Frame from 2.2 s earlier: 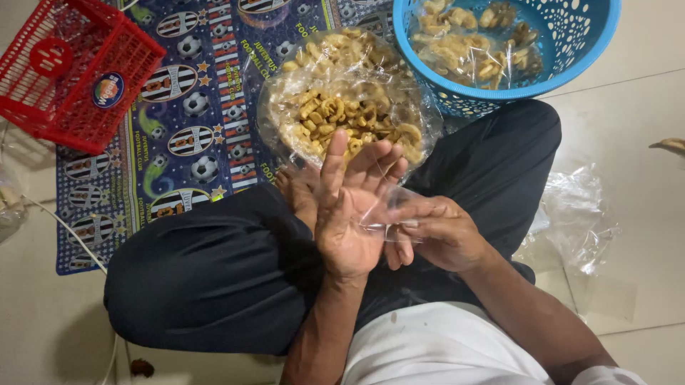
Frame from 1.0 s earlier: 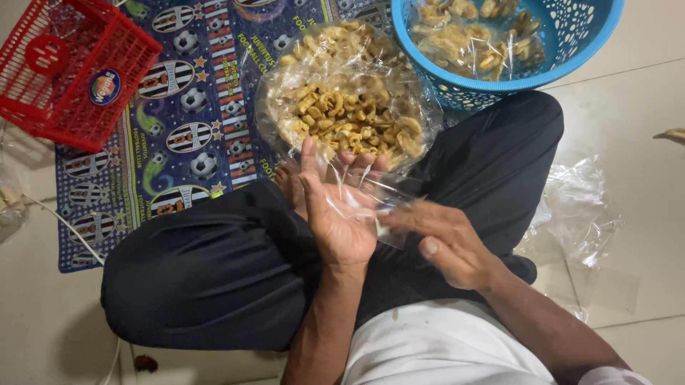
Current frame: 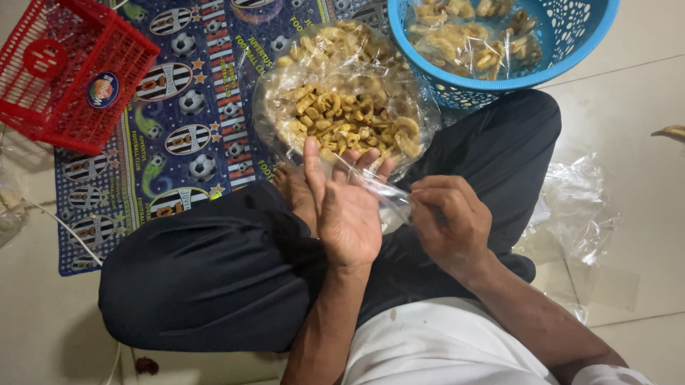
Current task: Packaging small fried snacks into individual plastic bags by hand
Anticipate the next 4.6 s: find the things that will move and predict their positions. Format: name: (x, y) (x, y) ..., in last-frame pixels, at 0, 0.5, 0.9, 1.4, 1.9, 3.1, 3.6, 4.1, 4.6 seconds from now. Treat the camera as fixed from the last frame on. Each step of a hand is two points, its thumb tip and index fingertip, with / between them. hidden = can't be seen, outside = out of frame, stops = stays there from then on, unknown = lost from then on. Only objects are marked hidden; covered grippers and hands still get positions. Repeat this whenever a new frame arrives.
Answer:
small clear plastic bag: (380, 195) (396, 198) (400, 200) (395, 197) (403, 193) (392, 196) (390, 199) stops
left hand: (328, 186)/(309, 140) (346, 177)/(347, 153) (360, 179)/(336, 146) (345, 168)/(353, 157) (362, 171)/(365, 168) (370, 177)/(365, 148) (352, 175)/(355, 145) (327, 174)/(345, 148) (329, 176)/(341, 149)
right hand: (412, 198)/(414, 193) (404, 194)/(405, 180) (405, 194)/(401, 186) (409, 199)/(408, 187) (421, 194)/(419, 180) (404, 210)/(394, 203) (408, 202)/(409, 178) (421, 211)/(439, 206) (420, 209)/(426, 207)

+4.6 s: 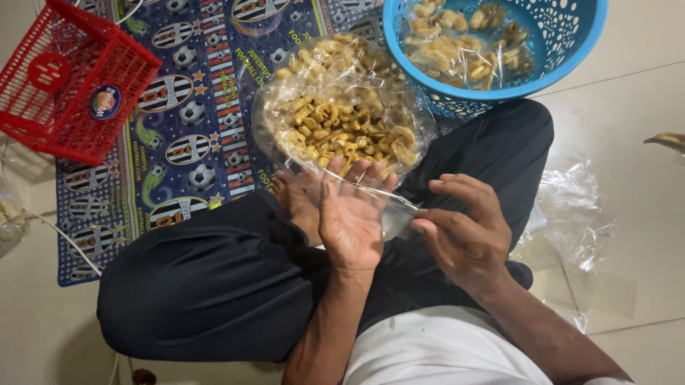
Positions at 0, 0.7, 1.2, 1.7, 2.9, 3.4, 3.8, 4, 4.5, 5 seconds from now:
small clear plastic bag: (381, 205) (381, 205) (385, 206) (385, 209) (417, 230) (414, 219) (410, 215) (408, 217) (406, 201) (375, 182)
left hand: (325, 186)/(337, 159) (323, 182)/(337, 162) (325, 182)/(340, 161) (322, 183)/(342, 163) (396, 216)/(421, 194) (380, 224)/(397, 223) (394, 220)/(388, 227) (387, 212)/(384, 221) (377, 207)/(376, 213) (341, 232)/(341, 186)
right hand: (414, 218)/(421, 216) (424, 227)/(429, 211) (405, 231)/(408, 215) (404, 231)/(414, 215) (456, 207)/(431, 205) (446, 199)/(424, 200) (422, 219)/(422, 204) (427, 202)/(417, 189) (464, 218)/(476, 173) (535, 196)/(560, 185)

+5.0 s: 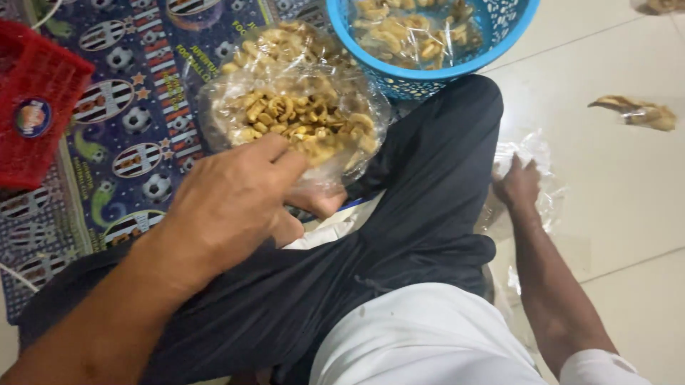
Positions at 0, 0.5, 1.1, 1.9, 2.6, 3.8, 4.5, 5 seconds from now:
small clear plastic bag: (324, 171) (311, 161) (303, 93) (274, 79) (269, 57) (266, 113) (275, 112) (280, 108)
left hand: (296, 228)/(289, 179) (291, 237)/(268, 180) (267, 84)/(260, 93) (249, 76)/(255, 82) (245, 65)/(248, 74) (248, 127)/(251, 127) (256, 120)/(260, 124) (266, 109)/(268, 115)
right hand: (494, 167)/(516, 154) (479, 177)/(483, 176) (426, 98)/(424, 84) (283, 113)/(278, 103) (281, 123)/(294, 118) (302, 141)/(297, 130) (300, 81)/(285, 72) (296, 85)/(289, 73)

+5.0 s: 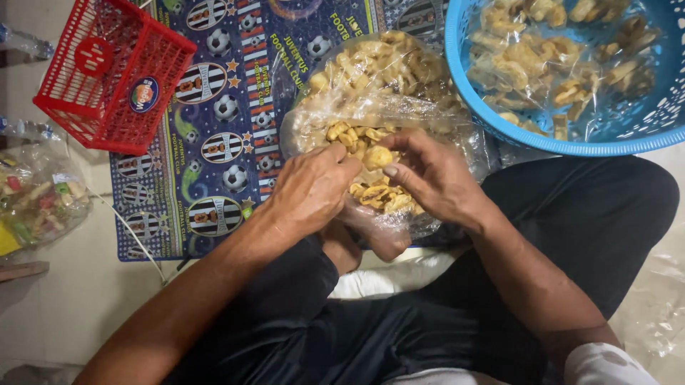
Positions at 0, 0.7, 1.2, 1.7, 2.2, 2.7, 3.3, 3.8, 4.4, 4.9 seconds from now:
small clear plastic bag: (364, 176) (364, 176) (365, 176) (368, 182) (357, 150) (350, 152) (358, 157) (371, 172) (367, 185) (364, 183)
left hand: (349, 176)/(349, 181) (348, 168)/(349, 177) (344, 170)/(347, 176) (353, 171)/(355, 179) (334, 147)/(341, 159) (328, 164)/(330, 164) (332, 164)/(340, 169) (346, 172)/(360, 171) (353, 169)/(361, 169) (356, 163)/(361, 162)
right hand: (388, 168)/(383, 145) (400, 161)/(385, 144) (392, 168)/(376, 147) (381, 183)/(385, 174) (387, 140)/(384, 135) (372, 171)/(371, 168) (388, 158)/(386, 138) (385, 172)/(393, 164) (373, 173)/(370, 170) (366, 186)/(367, 175)

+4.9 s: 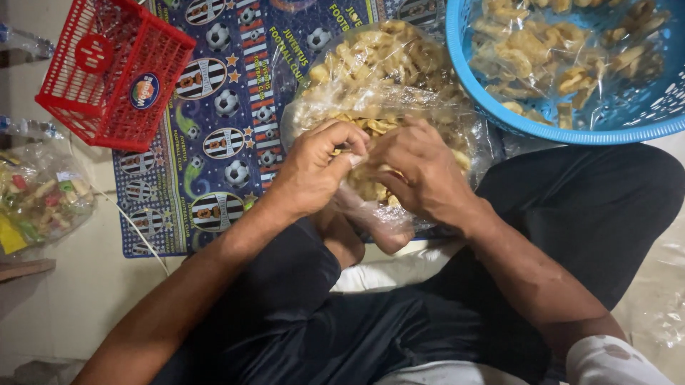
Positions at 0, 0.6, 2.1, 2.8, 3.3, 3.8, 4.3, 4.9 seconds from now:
small clear plastic bag: (366, 174) (363, 167) (348, 152) (370, 175) (370, 176) (371, 183) (370, 179) (367, 179)
pale curled fried snack: hidden hidden (406, 117) (385, 159) (377, 162) (379, 164) (379, 159) (369, 166)
left hand: (358, 154)/(362, 153) (345, 155)/(354, 156) (330, 151)/(338, 160) (349, 168)/(356, 171) (354, 169)/(356, 171) (361, 175)/(362, 178) (361, 166)/(363, 170) (357, 163)/(367, 163)
right hand: (368, 178)/(369, 166) (375, 164)/(375, 151) (411, 118)/(407, 100) (390, 159)/(386, 150) (385, 161)/(379, 148) (380, 164)/(393, 152) (382, 159)/(389, 151) (376, 166)/(376, 159)

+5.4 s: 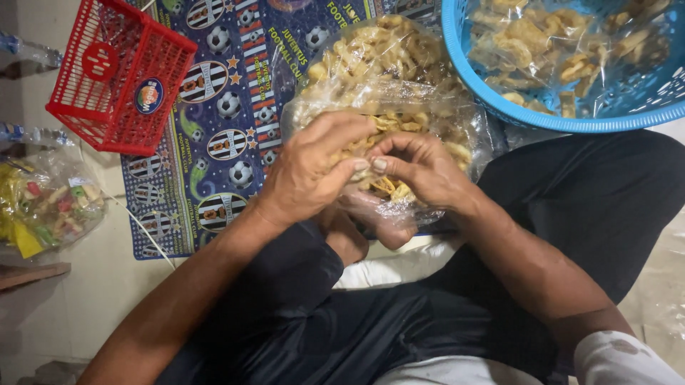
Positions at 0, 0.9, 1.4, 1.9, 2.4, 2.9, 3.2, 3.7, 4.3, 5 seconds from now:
small clear plastic bag: (362, 176) (363, 160) (364, 171) (363, 179) (362, 161) (361, 157) (345, 141) (343, 142) (344, 144) (363, 164)
pale curled fried snack: (365, 166) (363, 146) (359, 158) hidden hidden hidden hidden hidden hidden hidden
curved golden fried snack: hidden hidden hidden hidden hidden hidden hidden hidden (398, 113) (368, 150)
left hand: (355, 158)/(376, 135) (344, 169)/(344, 138) (367, 176)/(372, 142) (359, 157)/(367, 155) (345, 152)/(352, 132) (339, 164)/(336, 164) (330, 145)/(325, 149) (325, 151)/(327, 151) (317, 148)/(329, 155) (341, 170)/(347, 174)
right hand: (373, 163)/(369, 162) (391, 140)/(388, 132) (390, 151)/(394, 148) (390, 163)/(367, 163) (385, 162)/(375, 157) (382, 151)/(390, 139) (370, 163)/(364, 159) (357, 182)/(355, 182) (401, 117)/(407, 94) (378, 164)/(385, 149)

